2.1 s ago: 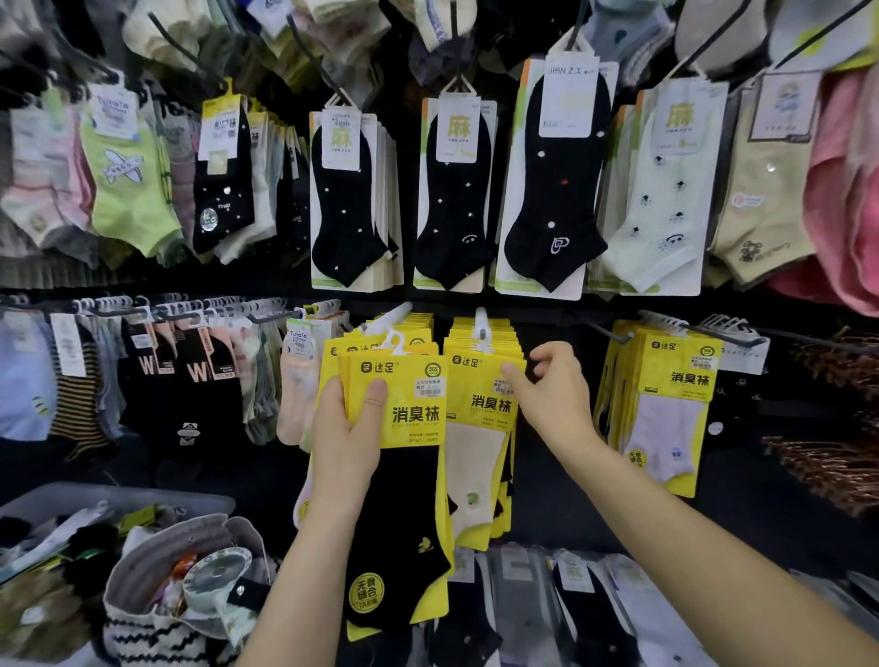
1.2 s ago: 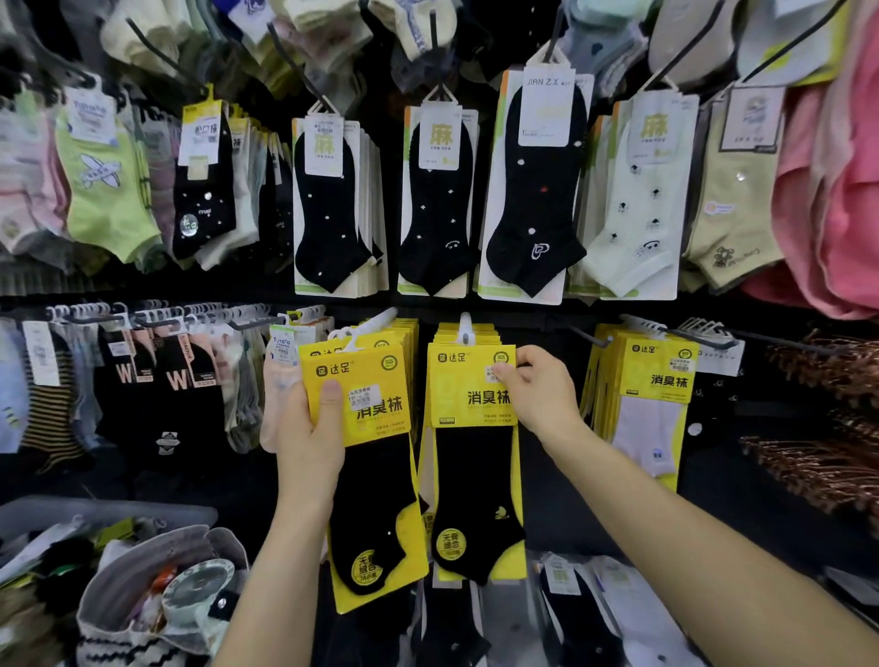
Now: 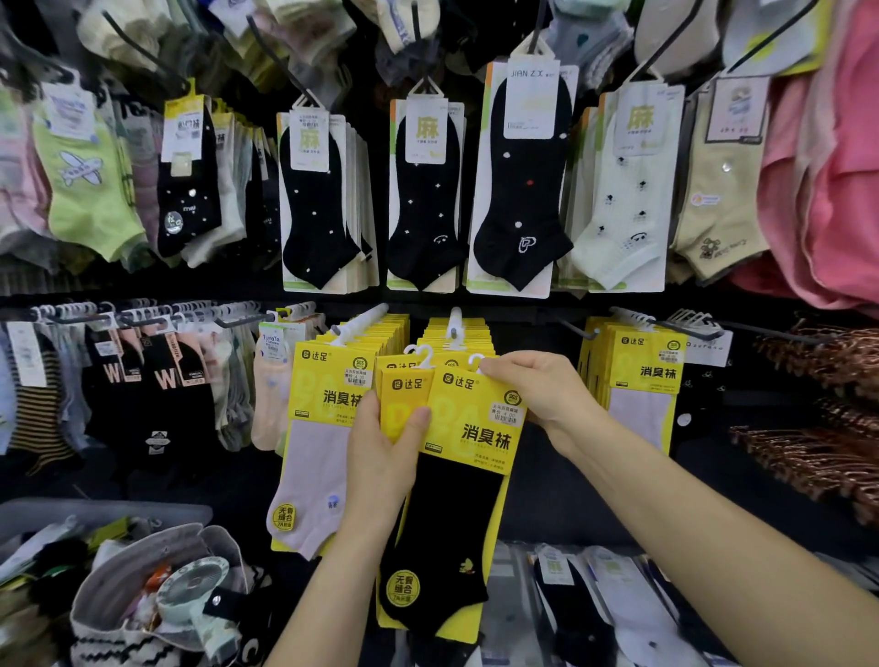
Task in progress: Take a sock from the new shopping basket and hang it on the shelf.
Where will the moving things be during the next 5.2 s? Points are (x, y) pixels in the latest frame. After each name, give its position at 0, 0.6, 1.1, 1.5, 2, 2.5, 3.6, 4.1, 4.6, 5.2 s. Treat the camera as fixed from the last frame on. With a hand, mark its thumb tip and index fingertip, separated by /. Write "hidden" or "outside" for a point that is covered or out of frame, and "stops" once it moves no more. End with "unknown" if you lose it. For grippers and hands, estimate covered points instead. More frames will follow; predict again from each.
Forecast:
black socks on yellow card: (450, 502) (462, 507) (466, 509) (437, 506) (460, 446) (451, 453) hidden hidden hidden hidden
black socks on yellow card: hidden hidden hidden hidden (347, 480) (374, 489) (448, 449) (471, 463) hidden hidden
black socks on yellow card: hidden hidden hidden hidden hidden hidden (337, 475) (413, 480) (447, 443) (445, 451)
left hand: (422, 406)/(407, 390) (437, 413)/(424, 397) (435, 410)/(419, 393) (412, 402)/(395, 385) (342, 396)/(330, 382) (372, 400)/(361, 381) (306, 384)/(319, 381) (403, 389)/(407, 389) (416, 403)/(413, 386) (391, 395)/(376, 372)
right hand: (476, 361)/(475, 369) (482, 370)/(488, 367) (490, 365)/(493, 365) (489, 376)/(490, 380) (487, 334)/(484, 339) (472, 344)/(470, 349) (457, 321)/(457, 338) (423, 335)/(425, 351) (450, 306)/(451, 320) (453, 319)/(454, 319)

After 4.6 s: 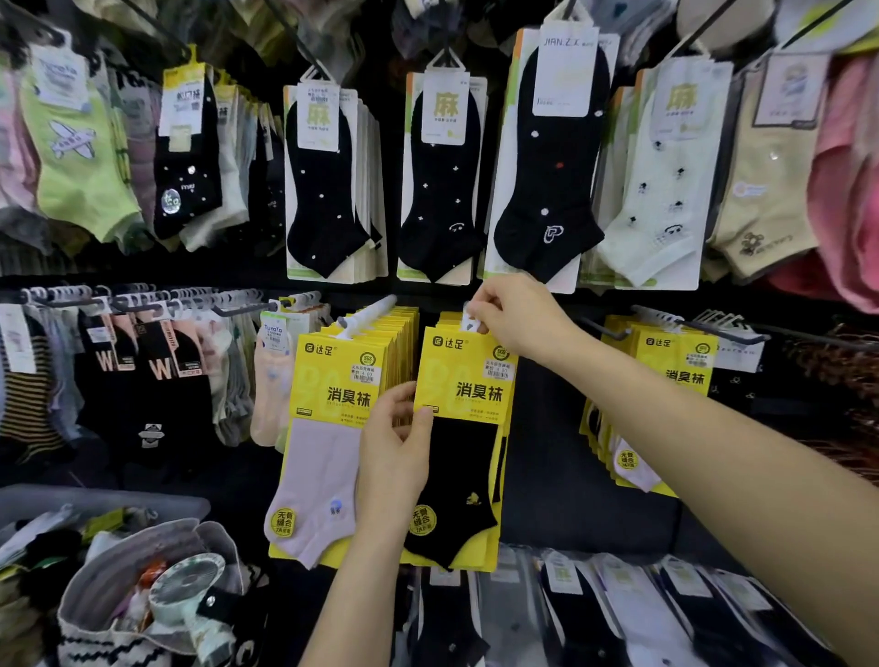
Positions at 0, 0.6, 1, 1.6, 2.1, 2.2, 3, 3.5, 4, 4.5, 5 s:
lilac socks on yellow card: (325, 447) (325, 447) (318, 452) (352, 530) outside outside outside outside (378, 612) (328, 461) (299, 444)
left hand: (427, 404)/(425, 385) (401, 394)/(385, 369) (334, 443)/(325, 407) (372, 413)/(317, 370) (346, 484)/(300, 454) (316, 547)/(279, 521) outside outside/(368, 610) (343, 506)/(346, 483) (363, 400)/(315, 365) (379, 419)/(302, 356)
right hand: (467, 299)/(468, 315) (471, 314)/(472, 314) (343, 482)/(369, 440) (466, 456)/(485, 411) (466, 599)/(470, 573) outside/(452, 650) outside outside (425, 558)/(431, 550) (383, 339)/(383, 346) (370, 334)/(378, 336)

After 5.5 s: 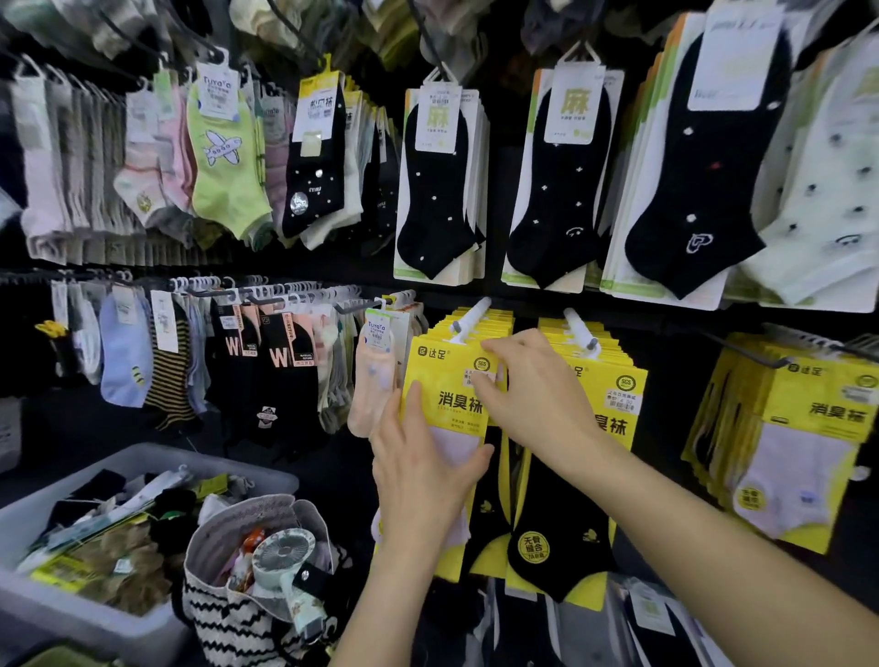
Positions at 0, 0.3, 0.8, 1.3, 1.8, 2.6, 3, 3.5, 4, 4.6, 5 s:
left hand: (494, 446)/(410, 379) (483, 454)/(410, 384) (488, 484)/(411, 421) outside outside outside outside outside outside outside outside
right hand: (473, 369)/(486, 332) (461, 443)/(481, 396) (467, 493)/(470, 470) outside outside outside outside outside outside outside outside

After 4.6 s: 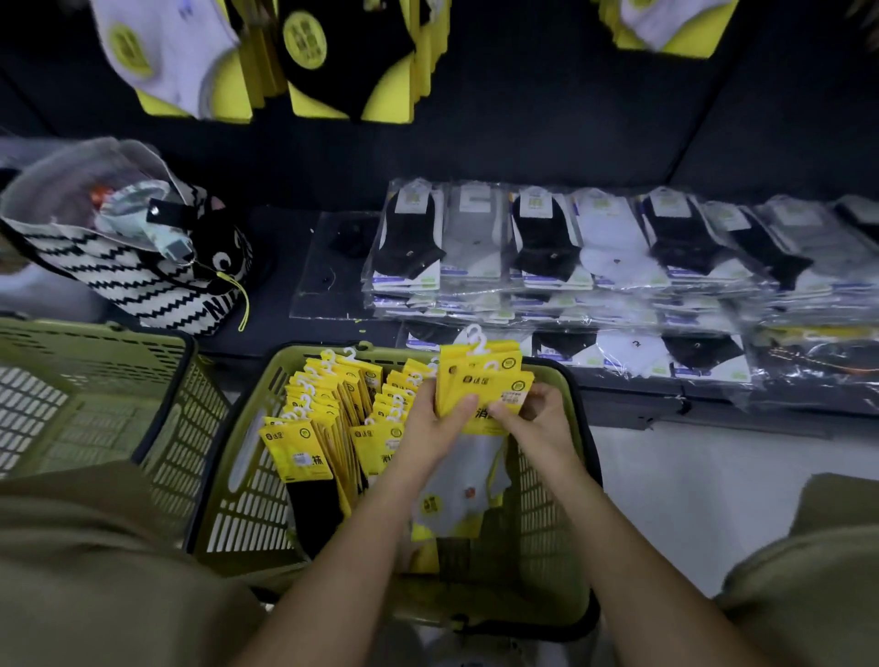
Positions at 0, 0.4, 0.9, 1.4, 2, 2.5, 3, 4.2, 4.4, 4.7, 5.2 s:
grey socks on yellow card: (467, 454) (478, 307) outside outside outside outside hidden hidden hidden hidden hidden
left hand: (471, 393)/(463, 378) (466, 210)/(454, 192) outside outside outside outside outside outside outside outside outside
right hand: (488, 401)/(514, 387) (530, 215)/(540, 214) outside outside outside outside outside outside outside outside outside

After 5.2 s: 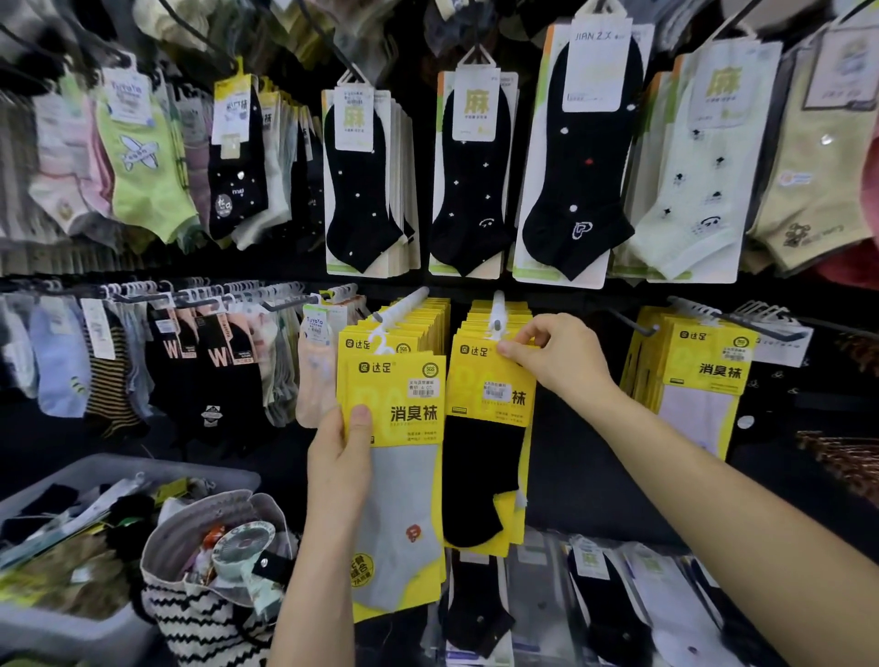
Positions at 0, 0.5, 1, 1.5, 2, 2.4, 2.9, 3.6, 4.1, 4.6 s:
plain black socks on yellow card: (485, 447) (530, 467) hidden hidden hidden hidden hidden hidden hidden hidden
grey socks on yellow card: (396, 481) (466, 497) (481, 500) (494, 476) (494, 444) (510, 450) hidden hidden hidden hidden
lilac socks on yellow card: hidden hidden hidden hidden (375, 469) (440, 477) (484, 482) (491, 471) (492, 453) (489, 453)
left hand: (362, 405)/(381, 410) (442, 412)/(450, 408) (461, 418)/(458, 411) (448, 414)/(453, 414) (340, 393)/(340, 385) (419, 398)/(424, 408) (474, 401)/(470, 404) (471, 406)/(456, 369) (470, 406)/(447, 370) (470, 417)/(452, 388)
right hand: (496, 342)/(513, 344) (492, 366)/(498, 358) (502, 363)/(499, 363) (518, 331)/(517, 337) (500, 315)/(498, 325) (493, 344)/(502, 324) (510, 346)/(517, 363) (510, 333)/(521, 350) (516, 395)/(544, 356) (497, 451)/(513, 404)

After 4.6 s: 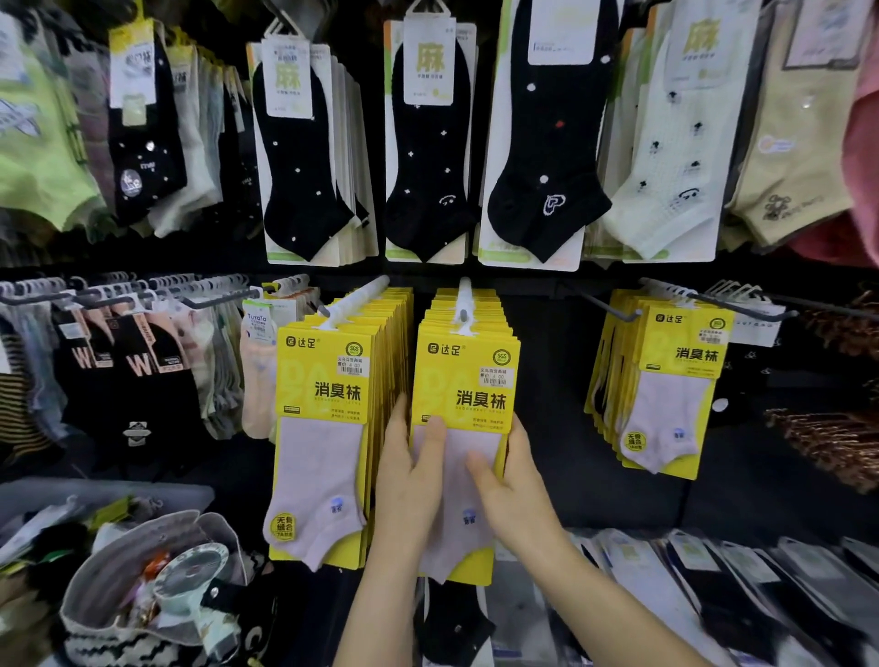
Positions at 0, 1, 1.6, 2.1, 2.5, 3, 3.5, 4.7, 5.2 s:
lilac socks on yellow card: (460, 457) (447, 542) stops
stack of yellow sock packs: hidden outside outside outside outside outside outside outside (449, 666)
left hand: (436, 421)/(416, 387) outside outside outside outside outside outside outside/(512, 633) (462, 555)/(438, 525)
right hand: (468, 456)/(484, 402) outside outside outside outside outside outside (591, 621)/(601, 637) (555, 432)/(555, 448)

